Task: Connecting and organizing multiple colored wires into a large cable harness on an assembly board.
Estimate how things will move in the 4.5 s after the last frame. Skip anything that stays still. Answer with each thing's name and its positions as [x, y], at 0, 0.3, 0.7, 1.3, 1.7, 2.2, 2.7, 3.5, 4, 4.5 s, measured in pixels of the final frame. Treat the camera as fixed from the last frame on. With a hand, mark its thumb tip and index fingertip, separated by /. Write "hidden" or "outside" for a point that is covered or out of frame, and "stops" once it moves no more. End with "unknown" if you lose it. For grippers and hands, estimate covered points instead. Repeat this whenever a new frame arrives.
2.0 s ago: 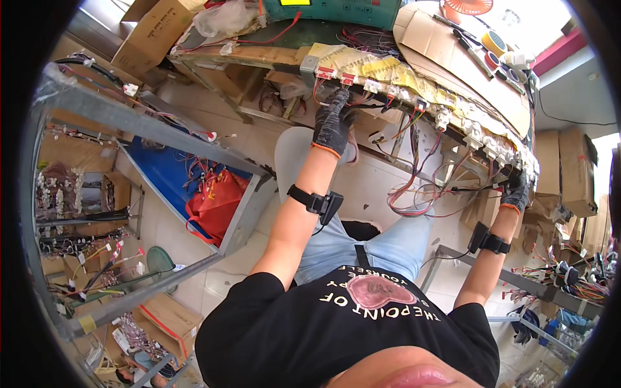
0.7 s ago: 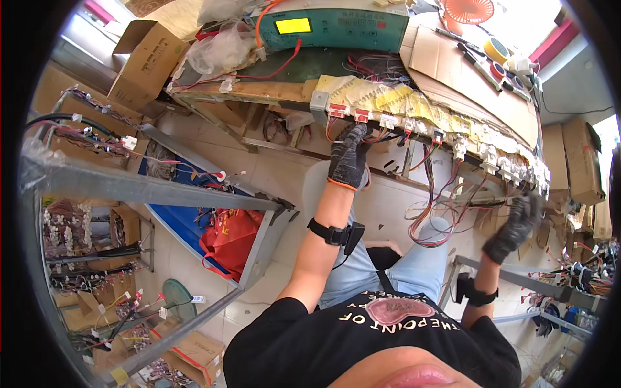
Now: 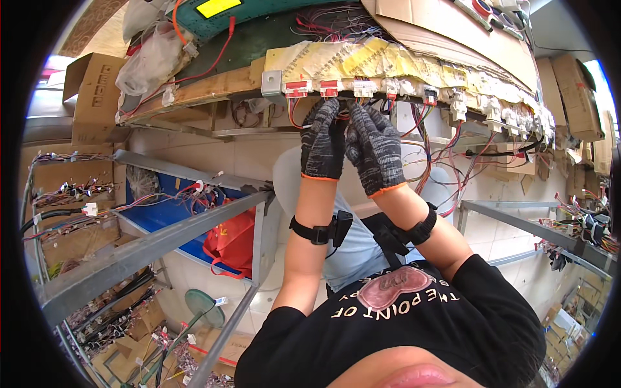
white marker with black cap: [472, 14] [472, 14] [472, 14] [472, 14] [472, 14] [453, 11] [476, 147] [479, 98] [445, 55] [469, 43]
multicolored wire harness: [427, 155] [424, 150] [427, 147] [430, 147] [443, 156] [476, 182] [476, 182] [437, 176] [420, 131] [415, 120]
left hand: [330, 106]/[336, 99] [335, 107]/[339, 100] [333, 106]/[343, 104] [331, 105]/[337, 101] [359, 115]/[349, 88] [440, 0]/outside [459, 188]/[457, 171] [439, 135]/[436, 117] [430, 41]/[423, 20] [367, 105]/[366, 93]
right hand: [359, 109]/[352, 111] [358, 103]/[349, 105] [358, 104]/[350, 101] [357, 103]/[349, 101] [380, 145]/[365, 141] [517, 211]/[502, 195] [475, 135]/[487, 116] [452, 95]/[466, 100] [412, 138]/[405, 130] [409, 152]/[407, 144]

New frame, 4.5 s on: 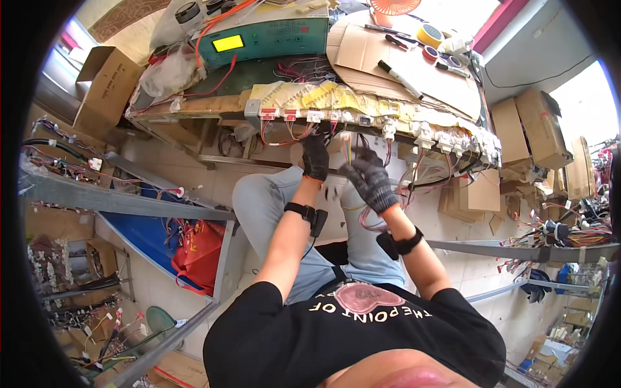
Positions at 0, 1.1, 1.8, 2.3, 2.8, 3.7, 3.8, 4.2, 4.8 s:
multicolored wire harness: [367, 155] [341, 222] [353, 247] [343, 287] [352, 256] [563, 319] [570, 317] hidden hidden
left hand: [323, 140]/[323, 130] [236, 267]/[236, 263] [343, 281]/[345, 272] [293, 310]/[289, 304] [297, 256]/[289, 256] unknown
right hand: [348, 171]/[348, 166] [472, 128]/[478, 120] [468, 178]/[466, 162] [445, 241]/[441, 232] [480, 170]/[483, 173] unknown

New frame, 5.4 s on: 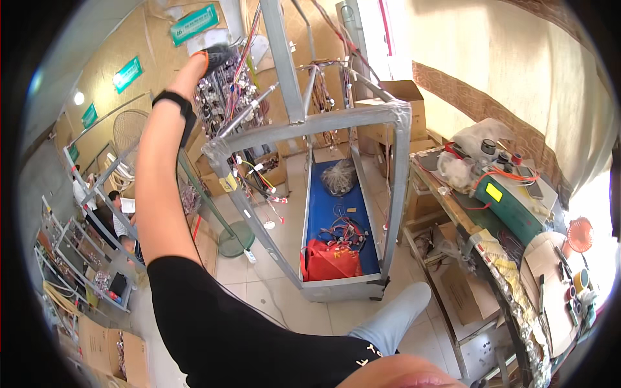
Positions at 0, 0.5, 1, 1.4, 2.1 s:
multicolored wire harness: [247, 44] [339, 31] [435, 303] [428, 336] [479, 362]
left hand: [222, 35]/[217, 31] outside [379, 347]/[380, 330] [359, 341]/[376, 330] [443, 292]/[463, 295]
right hand: [482, 372]/[491, 367] [475, 369]/[480, 366] [388, 359]/[372, 349] [494, 335]/[489, 325] unknown

